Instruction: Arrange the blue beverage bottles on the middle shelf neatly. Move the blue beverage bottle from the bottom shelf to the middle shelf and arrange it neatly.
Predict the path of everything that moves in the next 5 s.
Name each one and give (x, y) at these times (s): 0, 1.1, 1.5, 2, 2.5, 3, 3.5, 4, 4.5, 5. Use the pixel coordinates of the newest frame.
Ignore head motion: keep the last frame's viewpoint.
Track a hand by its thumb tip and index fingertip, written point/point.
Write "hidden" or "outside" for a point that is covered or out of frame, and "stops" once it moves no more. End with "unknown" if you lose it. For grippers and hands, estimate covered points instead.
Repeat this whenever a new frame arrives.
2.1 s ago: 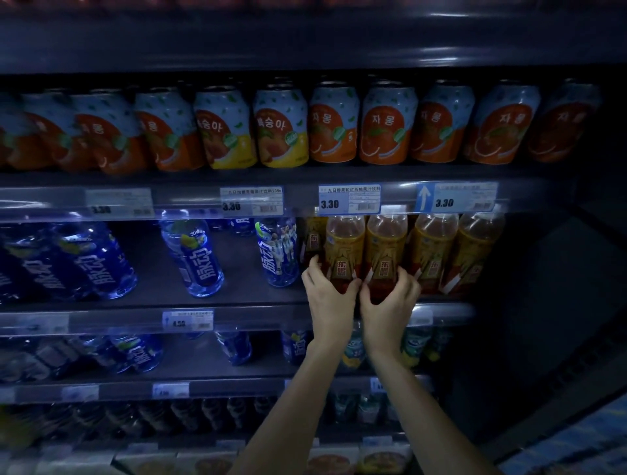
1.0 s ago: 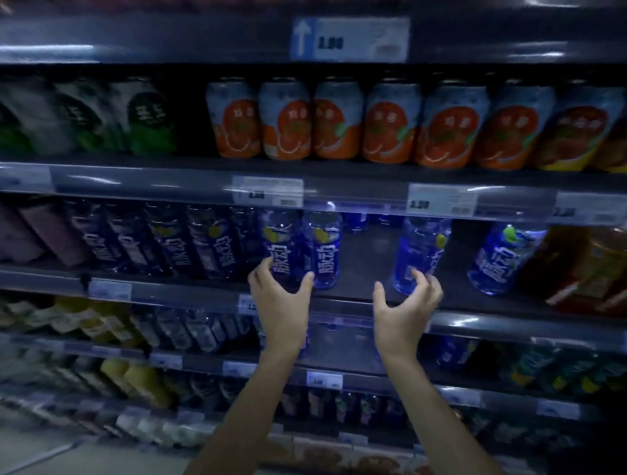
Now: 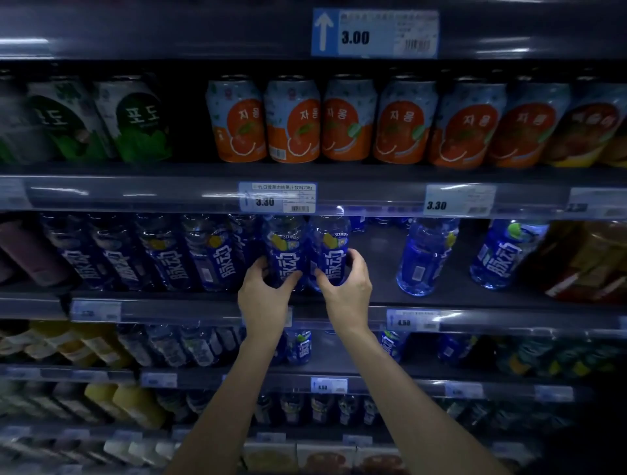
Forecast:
large blue bottle with yellow fruit label: (285, 251) (336, 249) (335, 251) (334, 250) (335, 250) (331, 256) stops
large blue bottle with yellow fruit label: (329, 249) (381, 250) (376, 256) stops
left hand: (297, 267)/(268, 258) (349, 272)/(315, 259) (353, 273)/(311, 257) (346, 271)/(311, 257) (348, 271)/(312, 257) (373, 288)/(328, 266) (477, 320)/(446, 293) (485, 314)/(455, 302) (489, 324)/(458, 304) (493, 327)/(460, 307)
right hand: (317, 268)/(342, 250) (366, 272)/(401, 256) (412, 269)/(455, 257) (410, 268)/(442, 252) (407, 268)/(441, 257) (423, 278)/(457, 265) (492, 267)/(527, 256) (485, 258)/(526, 246) (487, 259)/(515, 247) (491, 281)/(522, 256)

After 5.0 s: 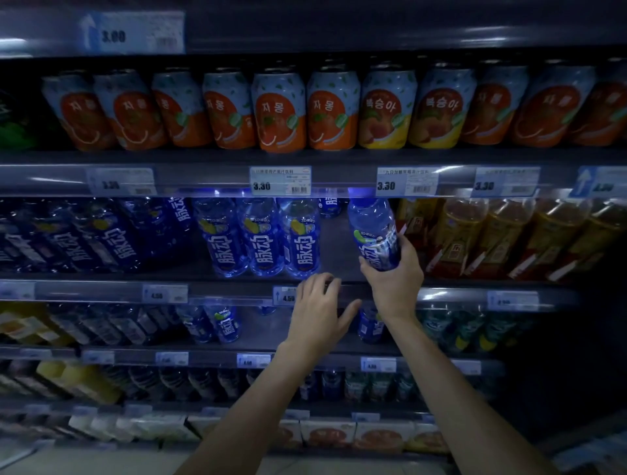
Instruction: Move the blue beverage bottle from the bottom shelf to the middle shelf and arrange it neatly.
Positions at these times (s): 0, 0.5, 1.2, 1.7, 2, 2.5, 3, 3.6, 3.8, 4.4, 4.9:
small blue bottle with lime label: (375, 233) (374, 233) (335, 321) (300, 345) (293, 336) (280, 316) (277, 311) (273, 314) stops
small blue bottle with lime label: (196, 324) (196, 324) (196, 324) (196, 324) (196, 324) (196, 324) (196, 324) (196, 324) (192, 315) (194, 315) (211, 315)
small blue bottle with lime label: (224, 323) (224, 323) (224, 323) (224, 323) (224, 323) (224, 323) (224, 323) (224, 323) (217, 312) (225, 310) (244, 314)
left hand: (356, 300)/(337, 283) (314, 328)/(294, 309) (261, 356)/(249, 334) (264, 367)/(256, 349) (260, 364)/(251, 351) (257, 361)/(250, 352) (258, 360)/(252, 351) (199, 335)/(187, 329) (203, 331)/(179, 321) (209, 331)/(195, 321) (225, 335)/(213, 323)
right hand: (360, 258)/(388, 235) (368, 266)/(394, 237) (320, 355)/(351, 330) (285, 370)/(310, 351) (277, 360)/(304, 343) (267, 338)/(291, 324) (265, 332)/(286, 318) (242, 343)/(254, 332) (220, 334)/(237, 316) (220, 329)/(241, 314) (237, 333)/(259, 319)

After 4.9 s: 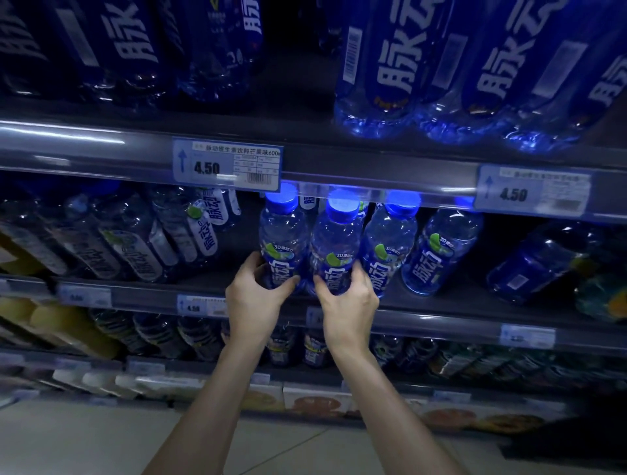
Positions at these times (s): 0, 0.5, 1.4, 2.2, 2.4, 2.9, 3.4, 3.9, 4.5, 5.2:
small blue bottle with lime label: (282, 238) (289, 238) (293, 245) stops
small blue bottle with lime label: (441, 249) (441, 249) (441, 249) (450, 252) (452, 256) (447, 259) (462, 260) stops
large blue bottle with yellow fruit label: (541, 261) (541, 261) (541, 261) (541, 261) (541, 261) (541, 261) (541, 261) (547, 263) (541, 258) (593, 303)
left hand: (298, 275)/(275, 255) (297, 274)/(271, 252) (309, 295)/(283, 279) (411, 345)/(400, 312) (413, 338)/(400, 307) (418, 335)/(403, 302) (462, 343)/(447, 307) (510, 337)/(475, 315) (509, 329)/(475, 321) (515, 332)/(473, 299)
right hand: (317, 273)/(349, 255) (368, 280)/(407, 266) (396, 282)/(415, 265) (427, 267)/(454, 246) (429, 276)/(447, 254) (423, 282)/(436, 254) (469, 290)/(488, 268) (519, 275)/(562, 267) (512, 271)/(539, 259) (540, 315)/(587, 295)

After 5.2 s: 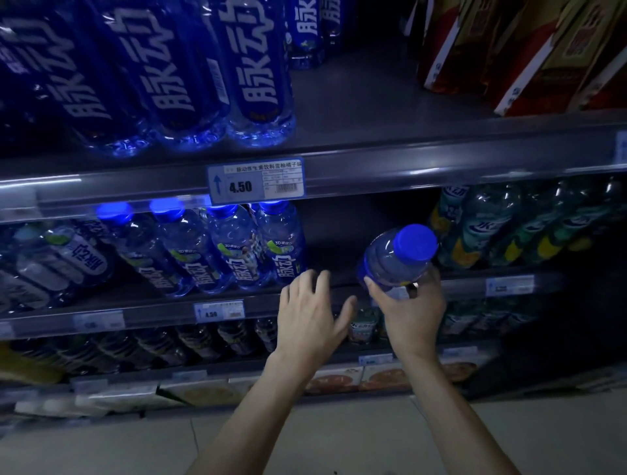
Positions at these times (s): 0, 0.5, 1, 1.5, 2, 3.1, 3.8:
large blue bottle with yellow fruit label: (397, 260) (414, 214) (414, 68) (392, 19) (364, 12) (340, 22) (333, 10)
left hand: (350, 296)/(324, 273) (334, 270)/(305, 228) (318, 198)/(277, 131) (307, 208)/(276, 145) (302, 212)/(274, 149) (300, 216)/(276, 158) (237, 156)/(215, 87)
right hand: (367, 277)/(400, 253) (370, 257)/(412, 232) (363, 143)/(425, 104) (346, 59)/(411, 55) (323, 27)/(394, 3) (302, 62)/(367, 32) (340, 66)/(397, 23)

